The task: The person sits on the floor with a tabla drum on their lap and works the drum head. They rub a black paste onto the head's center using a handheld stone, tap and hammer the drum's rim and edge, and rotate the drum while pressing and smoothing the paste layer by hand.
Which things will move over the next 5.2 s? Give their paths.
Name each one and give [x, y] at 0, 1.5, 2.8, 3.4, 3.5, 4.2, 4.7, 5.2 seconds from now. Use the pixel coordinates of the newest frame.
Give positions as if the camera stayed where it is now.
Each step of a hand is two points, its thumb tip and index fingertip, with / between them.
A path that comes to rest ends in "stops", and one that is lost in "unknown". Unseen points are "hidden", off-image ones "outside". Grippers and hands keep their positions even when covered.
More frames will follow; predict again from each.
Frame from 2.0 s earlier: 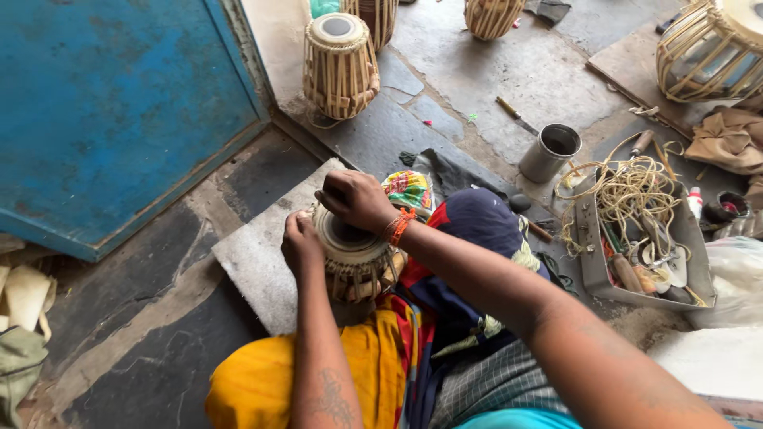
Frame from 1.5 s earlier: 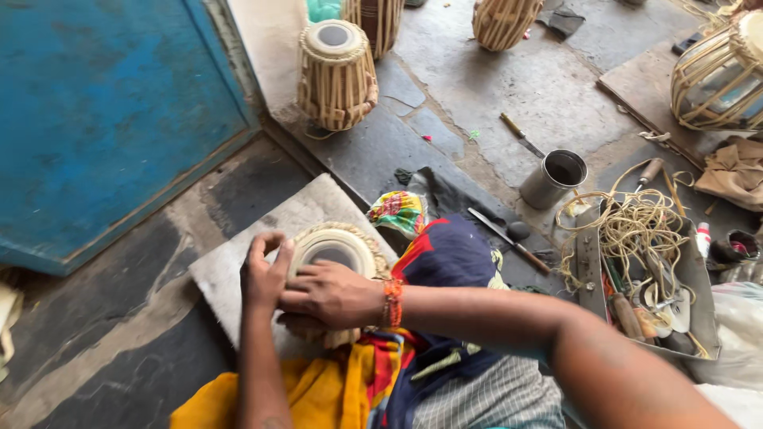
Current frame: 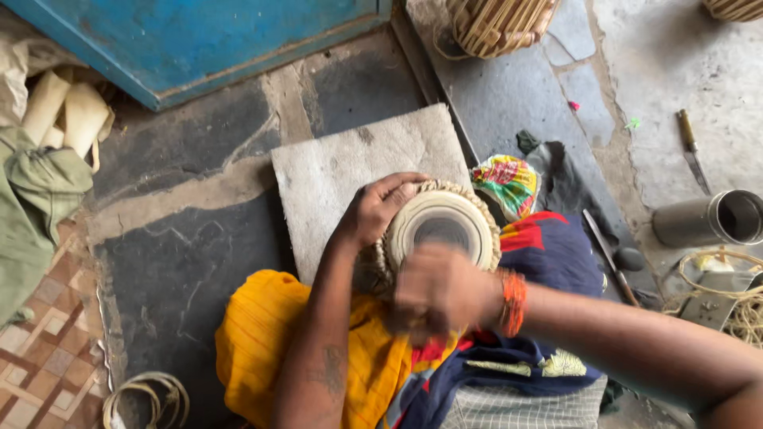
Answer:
small tabla drum with braided rim: [439, 238] [436, 233] [431, 242] [430, 244] [428, 239] [428, 227] [423, 237] [420, 233]
left hand: [412, 185]/[425, 179] [409, 177]/[426, 170] [397, 175]/[416, 176] [396, 177]/[414, 178] [394, 176]/[413, 177] [391, 173]/[410, 173] [393, 175]/[407, 167] [391, 169]/[404, 171]
right hand: [409, 290]/[404, 265] [421, 274]/[421, 255] [388, 230]/[389, 209] [379, 235]/[387, 210] [378, 247]/[384, 222] [381, 294]/[393, 263] [398, 241]/[381, 209] [396, 249]/[402, 228]

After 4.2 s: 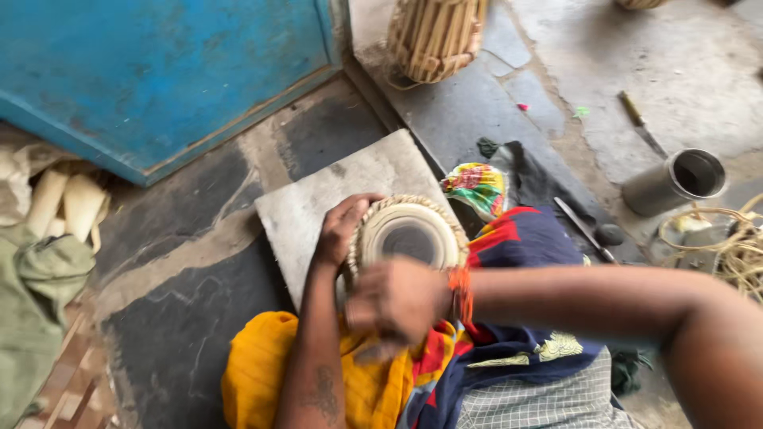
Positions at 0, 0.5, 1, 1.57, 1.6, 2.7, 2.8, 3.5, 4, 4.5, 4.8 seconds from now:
left hand: [363, 204]/[381, 202] [365, 206]/[377, 197] [362, 201]/[376, 201] [354, 191]/[372, 197] [354, 190]/[372, 197] [359, 193]/[374, 197] [361, 192]/[374, 194] [361, 191]/[374, 192] [360, 192]/[373, 194] stops
right hand: [369, 317]/[375, 286] [376, 265]/[354, 238] [377, 273]/[379, 252] [387, 269]/[383, 250] [385, 261]/[384, 242] [381, 291]/[375, 271] [373, 249]/[372, 227] [384, 266]/[379, 246] [379, 247]/[384, 228] [386, 271]/[388, 257] [384, 293]/[380, 275]

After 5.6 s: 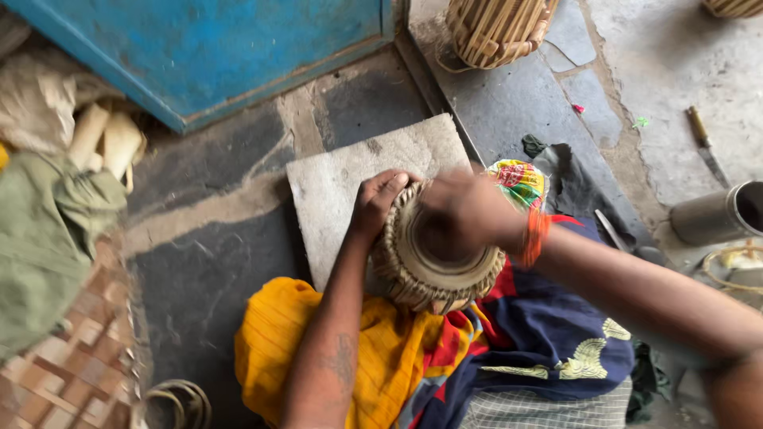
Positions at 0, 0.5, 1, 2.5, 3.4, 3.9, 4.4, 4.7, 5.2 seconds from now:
small tabla drum with braided rim: [441, 242] [441, 247] [435, 239] [438, 233] [437, 239] [433, 251] [434, 244] [430, 246] [425, 242]
left hand: [401, 177]/[415, 183] [399, 180]/[413, 184] [395, 179]/[411, 185] [406, 181]/[421, 181] [395, 181]/[414, 186] [393, 185]/[410, 189] [397, 179]/[413, 183] [395, 177]/[410, 179] [380, 185]/[397, 187]
right hand: [423, 256]/[421, 231] [423, 251]/[430, 224] [434, 243]/[434, 223] [411, 297]/[407, 275] [425, 315]/[420, 294] [392, 241]/[395, 222] [406, 252]/[421, 234] [410, 243]/[423, 227] [381, 279]/[387, 259]

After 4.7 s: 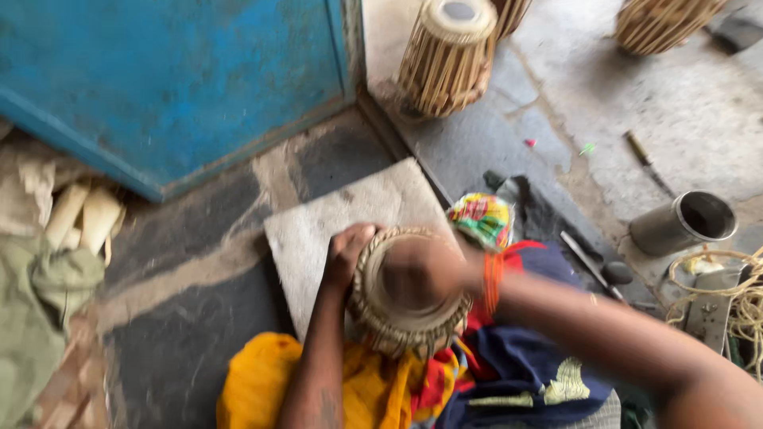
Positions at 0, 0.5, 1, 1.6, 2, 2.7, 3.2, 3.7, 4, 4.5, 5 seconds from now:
small tabla drum with braided rim: [409, 290] [403, 286] [406, 305] [396, 299] [402, 302] [428, 288] [436, 287] [435, 287] [436, 286] [403, 288] [391, 294]
smooth black rubbing stone: hidden hidden [442, 234] [426, 241] [433, 239] stops
left hand: [367, 227]/[382, 227] [353, 236]/[370, 236] [358, 248]/[373, 250] [354, 330]/[323, 286] [404, 394]/[365, 326] [470, 326]/[458, 297] [512, 370]/[479, 301] [506, 369]/[477, 294] [501, 372]/[474, 300] [395, 249]/[407, 241] [401, 254]/[409, 243]
right hand: [383, 290]/[394, 273] [358, 329]/[362, 308] [422, 245]/[422, 223] [413, 229]/[415, 214] [436, 225]/[424, 224] [472, 246]/[459, 249] [461, 251]/[456, 252] [459, 251]/[454, 253] [458, 252]/[455, 254] [453, 259]/[452, 226] [464, 374]/[459, 314]

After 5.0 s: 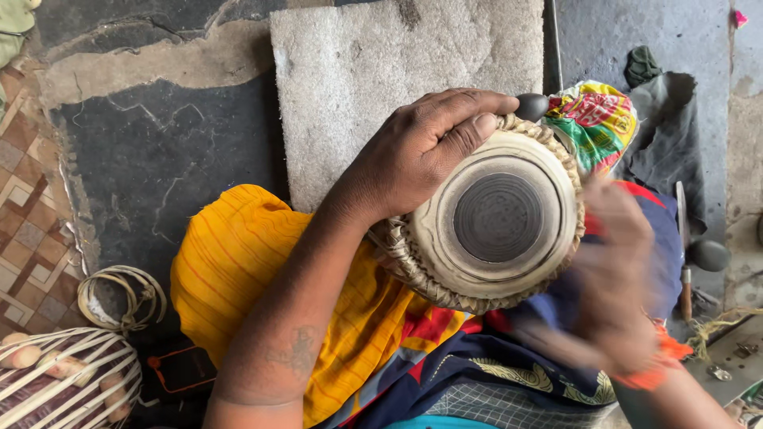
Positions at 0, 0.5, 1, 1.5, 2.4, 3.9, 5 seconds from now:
small tabla drum with braided rim: [489, 214] [499, 210] [489, 198] [469, 194] [468, 193] [470, 195] [434, 186]
dark grey paste wrapper sheet: [662, 131] [662, 131] [662, 131] [686, 142] [706, 130] stops
long knife with brown wooden handle: [683, 250] [683, 250] [684, 200] [712, 276] stops
left hand: [492, 121]/[509, 104] [468, 115]/[490, 99] [440, 104]/[459, 91] [426, 96]/[442, 83] [423, 100]/[440, 85] [426, 101]/[442, 81] [372, 102]/[380, 87]
right hand: [513, 320]/[540, 241] [545, 316]/[560, 193] [684, 199]/[700, 192] [636, 211]/[646, 204] [649, 175]/[696, 142] [643, 169]/[674, 141] [633, 170]/[668, 146]

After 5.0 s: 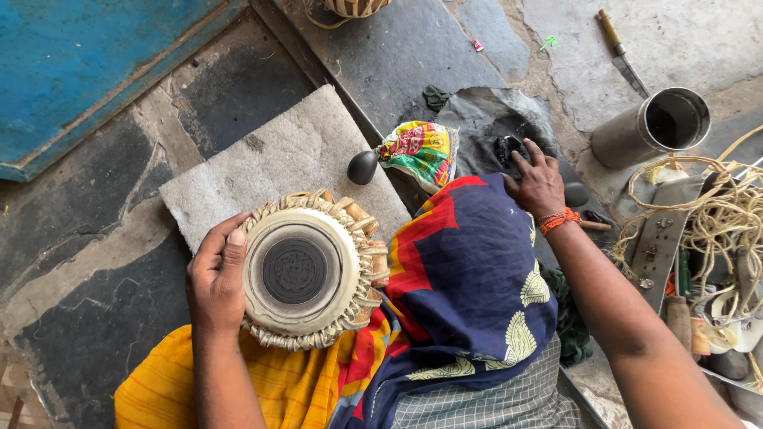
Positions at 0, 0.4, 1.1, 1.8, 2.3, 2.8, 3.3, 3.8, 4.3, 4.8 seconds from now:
small tabla drum with braided rim: [303, 269] [312, 264] [351, 259] [364, 251] [365, 257] [362, 258] [353, 248] [359, 254] [356, 246] [361, 264]
left hand: [238, 232]/[247, 217] [269, 220]/[246, 193] [334, 199]/[343, 177] [349, 193]/[354, 169] [351, 198]/[358, 177] [345, 194]/[353, 173] [314, 180]/[306, 182] [345, 197]/[349, 174] [331, 188]/[313, 185] [345, 206]/[354, 181]
right hand: [494, 171]/[507, 143] [557, 134]/[538, 142] [390, 280]/[363, 257] [379, 298]/[342, 267] [384, 304]/[348, 266] [383, 305]/[350, 265] [382, 255]/[366, 207] [351, 261]/[355, 239] [380, 227]/[384, 165] [392, 281]/[382, 221]

